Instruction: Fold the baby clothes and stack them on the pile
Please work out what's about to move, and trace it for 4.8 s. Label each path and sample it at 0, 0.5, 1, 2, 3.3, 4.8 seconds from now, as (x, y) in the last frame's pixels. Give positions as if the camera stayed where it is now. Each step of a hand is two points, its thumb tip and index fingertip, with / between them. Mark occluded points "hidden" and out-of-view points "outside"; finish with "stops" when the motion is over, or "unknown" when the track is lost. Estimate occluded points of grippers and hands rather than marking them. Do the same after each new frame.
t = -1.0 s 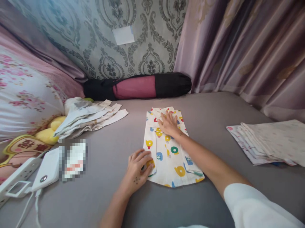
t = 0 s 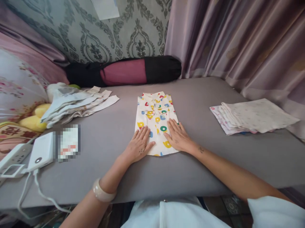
white baby shirt with colorful letters: (156, 123) (156, 123) (158, 125) (157, 117) (156, 114) (156, 114)
left hand: (154, 143)/(151, 129) (137, 138)/(133, 132) (142, 143)/(139, 139) (139, 129)/(138, 129) (156, 133)/(153, 123) (146, 133)/(144, 123)
right hand: (165, 133)/(167, 122) (182, 128)/(181, 124) (180, 142)/(177, 138) (181, 127)/(180, 130) (155, 137)/(153, 126) (171, 130)/(169, 120)

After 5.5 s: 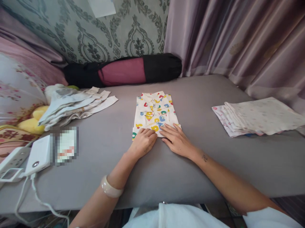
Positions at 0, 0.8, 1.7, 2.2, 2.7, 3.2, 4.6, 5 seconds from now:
left hand: (157, 137)/(157, 137) (135, 136)/(144, 130) (134, 110)/(136, 111) (136, 105)/(138, 105) (138, 106)/(136, 105) (145, 108)/(143, 104) (153, 109)/(148, 103) (154, 109)/(147, 104)
right hand: (163, 139)/(158, 132) (183, 133)/(169, 127) (174, 107)/(172, 109) (170, 102)/(170, 105) (171, 103)/(172, 102) (164, 104)/(164, 101) (156, 109)/(155, 102) (157, 108)/(159, 102)

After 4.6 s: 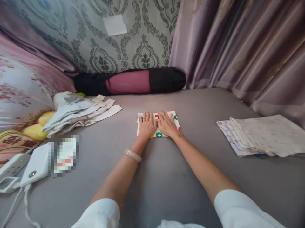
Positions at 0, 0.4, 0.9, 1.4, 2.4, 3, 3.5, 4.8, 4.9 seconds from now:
left hand: (156, 120)/(152, 114) (157, 120)/(150, 114) (152, 122)/(149, 115) (151, 121)/(144, 115) (149, 128)/(146, 123) (143, 127)/(143, 120) (132, 126)/(132, 123) (128, 127)/(127, 124) (129, 127)/(129, 123)
right hand: (159, 120)/(159, 113) (160, 120)/(162, 113) (165, 120)/(163, 114) (167, 118)/(169, 113) (154, 124)/(157, 117) (149, 121)/(151, 115) (144, 121)/(147, 114) (135, 128)/(137, 120) (136, 127)/(138, 120)

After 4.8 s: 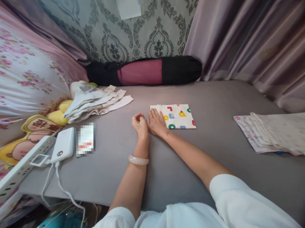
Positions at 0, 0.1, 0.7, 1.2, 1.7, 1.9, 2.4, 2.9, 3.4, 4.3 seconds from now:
white baby shirt with colorful letters: (172, 117) (172, 117) (172, 117) (172, 117) (172, 117) (172, 117) (172, 117) (172, 117) (172, 117) (178, 97)
left hand: (141, 118)/(140, 114) (142, 117)/(142, 114) (160, 121)/(162, 116) (165, 122)/(162, 116) (165, 122)/(162, 116) unknown
right hand: (148, 119)/(150, 112) (148, 118)/(150, 111) (162, 114)/(164, 107) (169, 111)/(172, 106) (173, 110)/(177, 105) (174, 110)/(177, 105) (180, 112)/(184, 107) (183, 106)/(181, 106) (182, 107)/(180, 106) (201, 93)/(194, 90)

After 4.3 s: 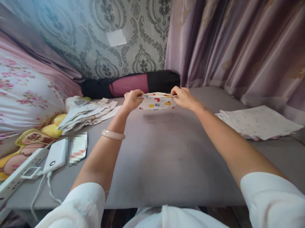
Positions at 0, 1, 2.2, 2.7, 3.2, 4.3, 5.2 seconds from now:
white baby shirt with colorful letters: (157, 102) (159, 125) stops
left hand: (142, 99)/(144, 97) (144, 136)/(152, 135) (157, 124)/(155, 119) (157, 122)/(156, 115) (156, 122)/(156, 116) (152, 121)/(148, 117) (149, 122)/(144, 118)
right hand: (176, 97)/(171, 96) (177, 134)/(168, 134) (159, 125)/(158, 119) (159, 123)/(158, 115) (159, 122)/(158, 116) (164, 121)/(166, 115) (169, 119)/(173, 114)

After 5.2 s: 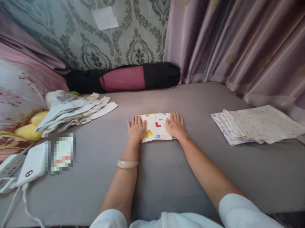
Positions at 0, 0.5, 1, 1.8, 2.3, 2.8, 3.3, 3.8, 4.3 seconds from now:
left hand: (145, 122)/(140, 117) (124, 114)/(130, 114) (118, 120)/(121, 116) (116, 120)/(118, 118) (115, 120)/(117, 118) (115, 120)/(117, 118) (147, 123)/(149, 118) (149, 124)/(150, 118) (150, 124)/(149, 118)
right hand: (168, 119)/(172, 113) (163, 121)/(168, 114) (152, 124)/(156, 116) (145, 121)/(149, 114) (139, 122)/(144, 115) (132, 126)/(135, 118) (149, 122)/(150, 115) (155, 121)/(158, 114) (162, 121)/(166, 114)

